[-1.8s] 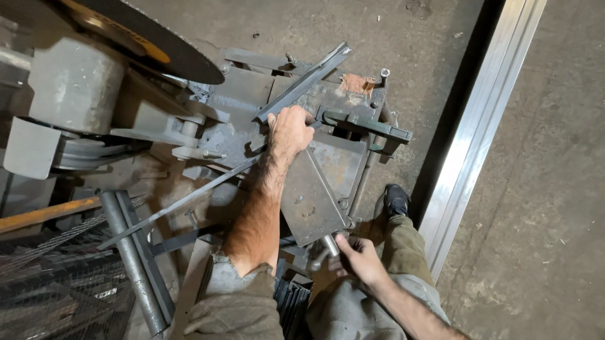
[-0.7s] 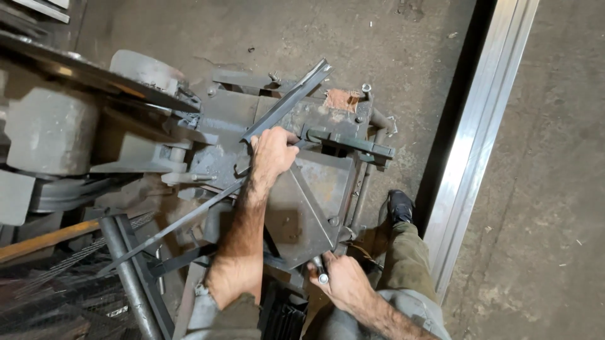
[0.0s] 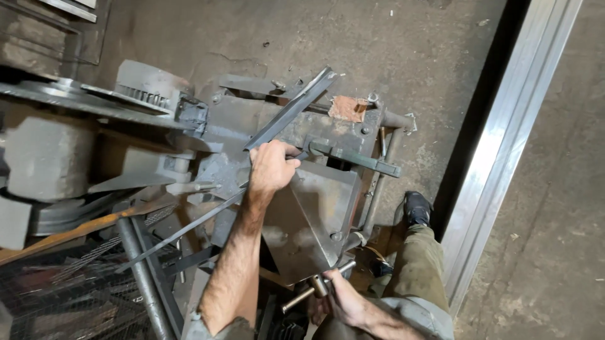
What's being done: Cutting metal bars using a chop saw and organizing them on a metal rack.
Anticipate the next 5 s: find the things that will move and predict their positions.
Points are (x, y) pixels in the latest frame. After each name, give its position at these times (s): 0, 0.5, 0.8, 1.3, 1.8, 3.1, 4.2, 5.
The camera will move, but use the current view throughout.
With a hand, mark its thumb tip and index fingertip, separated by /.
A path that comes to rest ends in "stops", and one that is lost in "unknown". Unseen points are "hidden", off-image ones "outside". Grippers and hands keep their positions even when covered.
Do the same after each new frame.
steel vise T-handle: (320, 285) (312, 287) (308, 299) (306, 303) (306, 291) (306, 280) (313, 286) (316, 286)
left hand: (298, 162)/(298, 153) (291, 162)/(291, 154) (293, 166)/(294, 157) (288, 171)/(285, 161) (289, 167)/(288, 159) (284, 165)/(284, 155) (288, 168)/(286, 159) (285, 169)/(284, 161)
right hand: (324, 272)/(307, 293) (326, 282)/(331, 271) (308, 308)/(325, 285) (305, 305)/(322, 287) (298, 297)/(317, 281) (307, 289)/(317, 280) (311, 279)/(301, 283) (323, 280)/(318, 280)

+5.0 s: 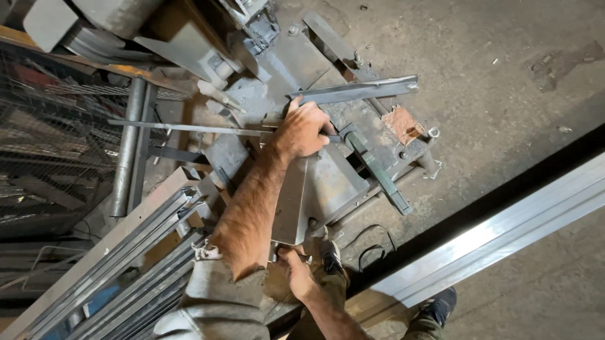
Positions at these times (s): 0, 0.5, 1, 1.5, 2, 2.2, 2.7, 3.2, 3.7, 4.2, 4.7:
steel vise T-handle: (277, 252) (280, 250) (293, 250) (275, 254) (268, 255) (267, 252) (263, 254) (267, 253) (270, 261) (278, 242) (282, 240)
left hand: (326, 142)/(330, 135) (324, 142)/(329, 135) (318, 144)/(329, 141) (227, 217)/(228, 217) (204, 227)/(222, 246) (211, 229)/(226, 249) (199, 234)/(214, 254) (204, 242)/(231, 251) (208, 241)/(230, 251) (210, 237)/(229, 254) (215, 237)/(237, 253)
right hand: (287, 252)/(282, 249) (293, 248)/(285, 250) (302, 249)/(301, 257) (298, 259)/(301, 264) (292, 258)/(303, 264) (289, 255)/(300, 262) (298, 259)/(304, 260) (290, 256)/(298, 258) (290, 254)/(291, 253) (316, 220)/(307, 214) (319, 215)/(309, 216)

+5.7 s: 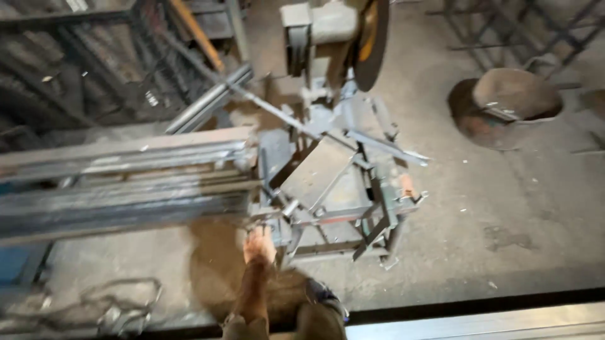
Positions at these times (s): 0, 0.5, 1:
left hand: (282, 229)/(279, 218) (292, 216)/(293, 207) (274, 178)/(274, 172)

